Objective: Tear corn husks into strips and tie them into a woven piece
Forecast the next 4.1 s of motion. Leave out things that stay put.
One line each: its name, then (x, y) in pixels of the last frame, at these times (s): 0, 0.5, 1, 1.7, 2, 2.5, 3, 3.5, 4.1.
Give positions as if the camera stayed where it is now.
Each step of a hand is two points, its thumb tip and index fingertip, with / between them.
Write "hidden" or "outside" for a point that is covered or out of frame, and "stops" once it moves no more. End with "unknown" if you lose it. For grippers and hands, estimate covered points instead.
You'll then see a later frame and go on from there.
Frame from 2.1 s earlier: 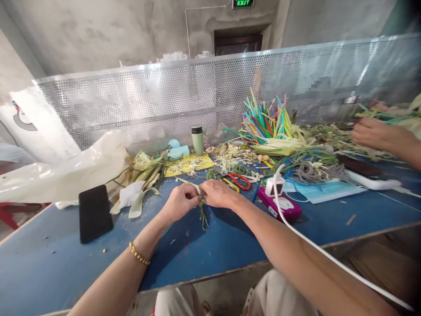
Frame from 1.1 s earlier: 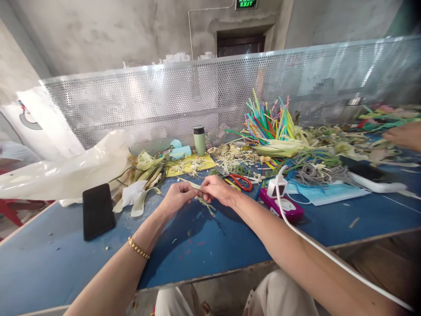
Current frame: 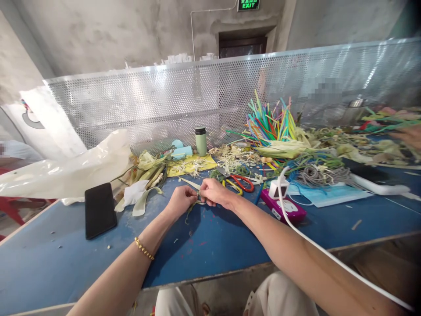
left hand: (198, 197)/(196, 198) (196, 198)/(197, 199) (196, 196)/(194, 197) (194, 194)/(194, 195) (193, 198)/(194, 194) (191, 200)/(194, 192) (190, 198)/(196, 199) (189, 197)/(193, 200) (186, 197)/(191, 200)
right hand: (201, 196)/(201, 193) (200, 186)/(200, 188) (198, 196)/(195, 196) stops

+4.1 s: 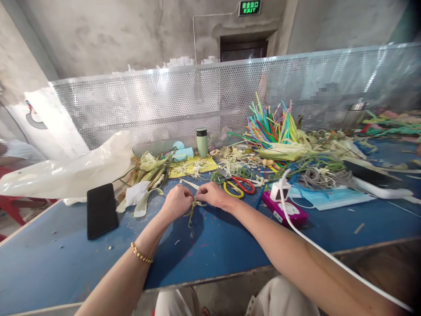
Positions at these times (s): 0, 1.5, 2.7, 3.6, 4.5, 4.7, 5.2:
left hand: (188, 199)/(193, 202) (192, 200)/(193, 203) (193, 203)/(192, 204) (193, 202)/(193, 201) (181, 197)/(185, 199) (181, 196)/(185, 198) (200, 197)/(199, 199)

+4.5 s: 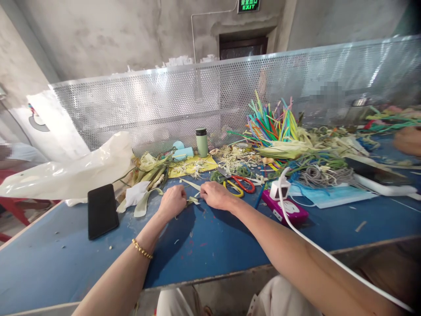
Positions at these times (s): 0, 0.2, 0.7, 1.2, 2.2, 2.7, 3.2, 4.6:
small woven corn husk piece: (193, 201) (193, 200) (198, 204) (197, 203) (196, 200) (195, 199) (178, 186) (179, 175)
scissors with red and yellow handles: (236, 184) (236, 184) (236, 184) (236, 184) (236, 184) (236, 184) (236, 184) (233, 175)
left hand: (181, 197)/(185, 199) (181, 196)/(185, 198) (199, 196)/(198, 198) (197, 197)/(195, 198) (193, 196)/(192, 197) (202, 192)/(201, 198) (185, 181)/(183, 184) (180, 176)/(179, 176)
right hand: (203, 195)/(203, 198) (204, 195)/(203, 197) (204, 196)/(203, 197) (194, 187)/(201, 193) (195, 183)/(202, 188) (195, 178)/(201, 185) (202, 178)/(209, 184) (232, 174)/(231, 172)

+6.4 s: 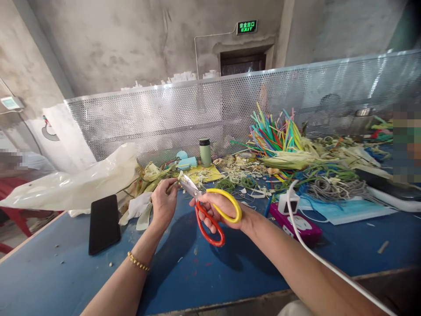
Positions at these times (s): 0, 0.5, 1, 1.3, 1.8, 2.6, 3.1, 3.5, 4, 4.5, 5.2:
small woven corn husk piece: (178, 179) (178, 179) (177, 179) (173, 180) (170, 179) (173, 178) (174, 180) (178, 180) (200, 197) (196, 191) (180, 190)
scissors with red and yellow handles: (207, 204) (206, 205) (203, 206) (204, 202) (199, 207) (199, 204) (202, 202) (207, 190) (213, 184) (211, 185) (203, 191)
left hand: (176, 185)/(178, 180) (177, 186)/(178, 181) (177, 184)/(177, 182) (174, 181)/(173, 182) (170, 180)/(171, 180) (175, 181)/(175, 181) (176, 180)/(175, 181) (177, 182)/(175, 183) (199, 194)/(200, 196) (198, 194)/(197, 196) (185, 188)/(185, 188)
right hand: (200, 199)/(193, 206) (195, 200)/(189, 208) (193, 201)/(194, 208) (196, 198)/(201, 207) (194, 204)/(193, 209) (196, 198)/(189, 207) (198, 192)/(191, 198) (203, 183)/(202, 189) (202, 191)/(204, 177) (203, 187)/(204, 176) (209, 196)/(201, 185)

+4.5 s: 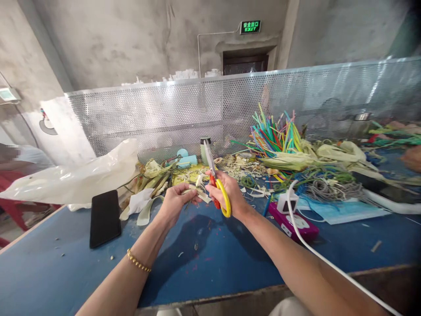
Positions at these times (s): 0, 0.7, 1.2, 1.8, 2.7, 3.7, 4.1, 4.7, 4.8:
small woven corn husk piece: (198, 189) (182, 187) (183, 186) (184, 187) (199, 187) (186, 183) stops
scissors with red and yellow handles: (216, 182) (208, 188) (208, 188) (207, 191) (216, 183) (213, 193) stops
left hand: (201, 191)/(199, 193) (187, 185)/(187, 185) (187, 186)/(188, 184) (189, 186)/(188, 185) (200, 191)/(198, 189) (188, 184)/(187, 182) stops
right hand: (205, 185)/(206, 174) (210, 193)/(203, 183) (211, 193)/(202, 179) (207, 195)/(200, 181) (204, 185)/(205, 178) (200, 198)/(198, 194) (202, 200)/(199, 195) stops

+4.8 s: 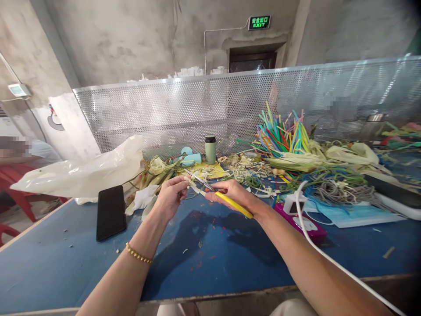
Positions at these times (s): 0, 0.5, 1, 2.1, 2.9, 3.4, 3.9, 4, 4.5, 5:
small woven corn husk piece: (191, 181) (189, 181) (184, 175) (187, 176) (203, 186) (210, 192) (196, 186) (194, 186) (190, 186) (188, 183)
scissors with red and yellow handles: (218, 192) (220, 189) (220, 188) (217, 193) (226, 179) (223, 184) (221, 186) (220, 190) (216, 196) (214, 197)
left hand: (193, 182)/(192, 180) (191, 181)/(190, 178) (185, 177)/(182, 175) (185, 179)/(185, 175) (206, 189)/(203, 185) (210, 192)/(208, 189) (196, 186)/(197, 185) (194, 185)/(194, 182) (193, 180)/(190, 186) (193, 179)/(190, 181)
right hand: (206, 197)/(204, 195) (207, 189)/(209, 191) (206, 189)/(211, 193) (202, 191)/(210, 201) (212, 179)/(214, 172) (210, 189)/(209, 177) (205, 188)/(206, 184) (204, 191)/(205, 191) (200, 198)/(202, 197) (199, 198)/(202, 199)

